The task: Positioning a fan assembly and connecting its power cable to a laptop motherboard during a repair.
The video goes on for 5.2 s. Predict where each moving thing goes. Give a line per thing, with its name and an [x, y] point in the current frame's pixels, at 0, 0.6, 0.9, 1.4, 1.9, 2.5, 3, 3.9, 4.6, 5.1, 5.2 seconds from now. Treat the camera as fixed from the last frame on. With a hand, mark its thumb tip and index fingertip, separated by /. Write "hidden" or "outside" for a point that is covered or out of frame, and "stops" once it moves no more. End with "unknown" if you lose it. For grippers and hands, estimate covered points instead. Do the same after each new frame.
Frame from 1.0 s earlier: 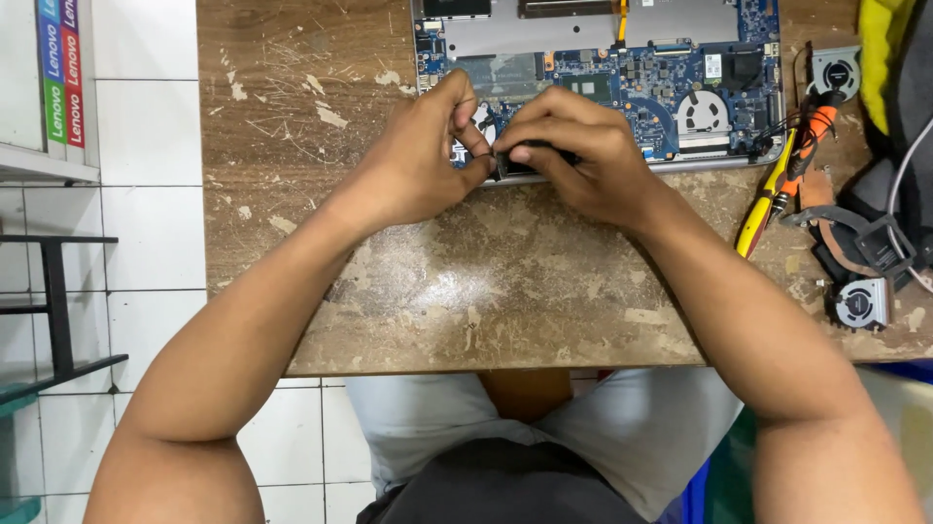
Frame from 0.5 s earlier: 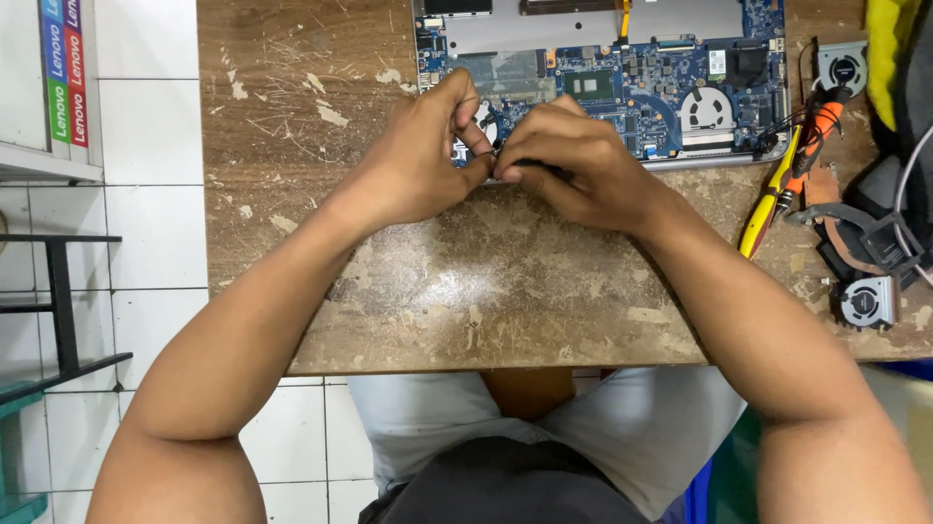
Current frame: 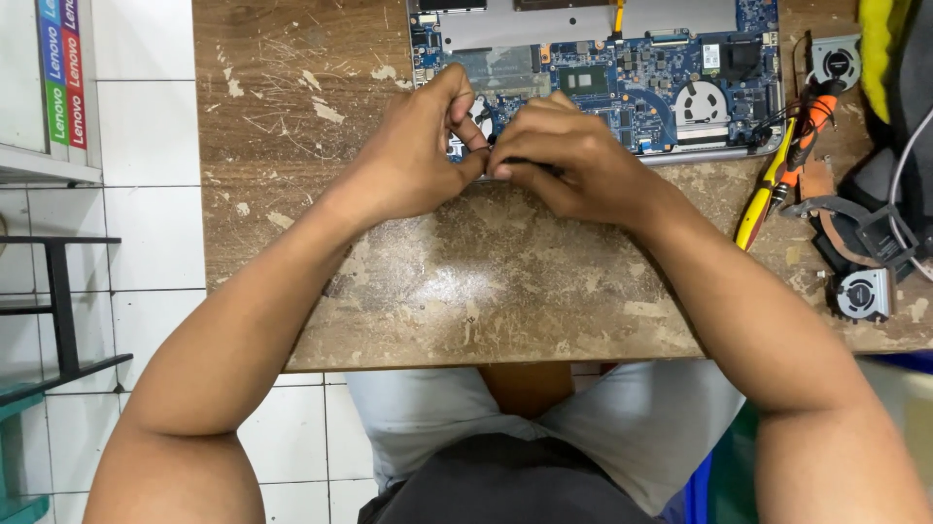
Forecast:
right hand: [492, 177]/[489, 174] [493, 171]/[485, 167] [494, 167]/[487, 158] [494, 182]/[488, 178] [498, 165]/[488, 152] [503, 162]/[493, 148] [494, 184]/[487, 178] [497, 167]/[491, 156] [492, 178]/[484, 171] [495, 165]/[483, 149] [491, 164]/[483, 145]

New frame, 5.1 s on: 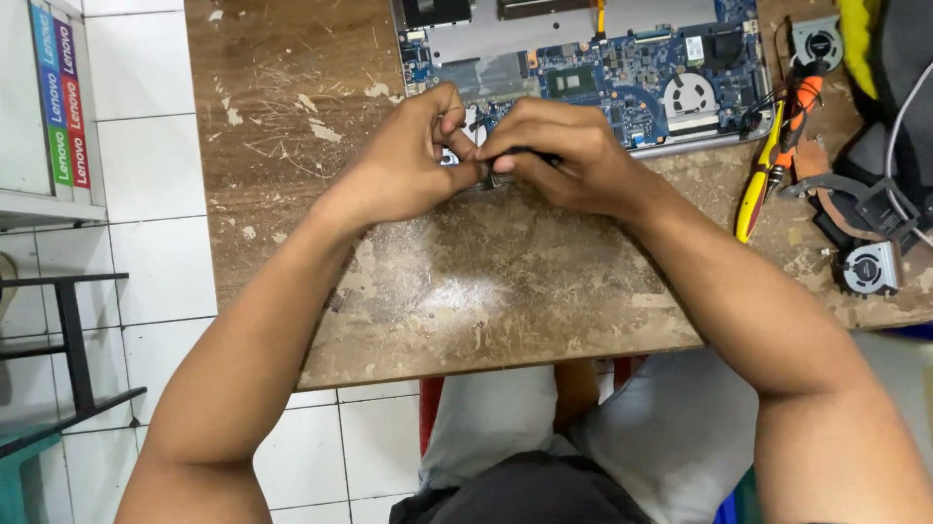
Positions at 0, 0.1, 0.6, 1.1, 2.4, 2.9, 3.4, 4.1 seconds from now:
left hand: [472, 181]/[452, 148] [473, 179]/[453, 146] [471, 178]/[459, 143] [471, 181]/[462, 145] [476, 189]/[462, 154] [471, 191]/[457, 157] [470, 192]/[460, 156] [472, 186]/[473, 157]
right hand: [493, 169]/[480, 155] [489, 168]/[480, 151] [495, 160]/[484, 138] [490, 171]/[493, 153] [501, 170]/[503, 157] [496, 192]/[496, 177] [491, 202]/[491, 182] [584, 195]/[593, 161]

